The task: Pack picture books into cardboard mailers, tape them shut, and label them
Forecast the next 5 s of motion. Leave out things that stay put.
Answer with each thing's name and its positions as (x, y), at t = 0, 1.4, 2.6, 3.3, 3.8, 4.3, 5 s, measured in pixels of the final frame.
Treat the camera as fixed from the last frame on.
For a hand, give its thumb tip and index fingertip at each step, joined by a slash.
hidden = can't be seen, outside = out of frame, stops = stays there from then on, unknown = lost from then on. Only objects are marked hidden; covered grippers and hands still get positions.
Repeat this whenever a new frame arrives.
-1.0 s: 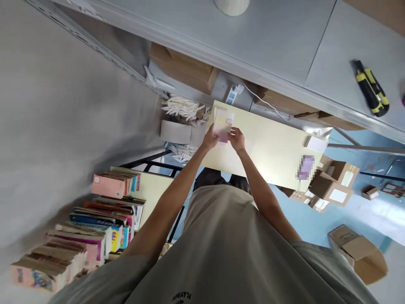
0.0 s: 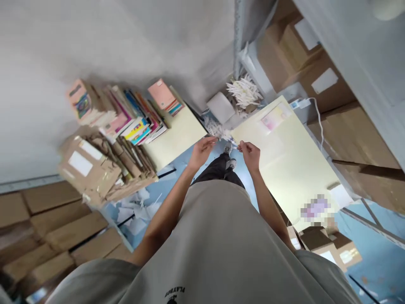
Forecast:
brown cardboard mailer with white labels: (89, 169) (58, 187) (123, 206) (277, 184) (301, 179) (299, 174) (304, 176)
left hand: (217, 143)/(216, 139) (115, 192)/(113, 182) (124, 184)/(135, 172) (240, 155)/(242, 149) (268, 157)/(276, 149) (276, 149)/(273, 144) (278, 152)/(271, 147)
right hand: (241, 139)/(238, 148) (104, 210)/(123, 200) (175, 200)/(187, 186) (296, 194)/(293, 184) (308, 184)/(304, 175) unknown

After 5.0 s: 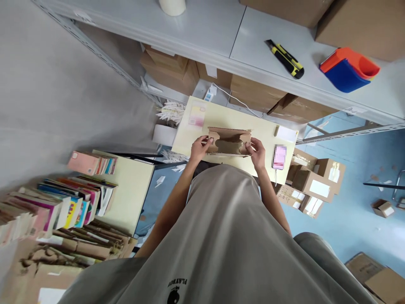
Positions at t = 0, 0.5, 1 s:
left hand: (213, 138)/(209, 137) (210, 152)/(211, 146) (210, 149)/(210, 134)
right hand: (246, 143)/(249, 139) (247, 153)/(246, 145) (245, 147)/(248, 139)

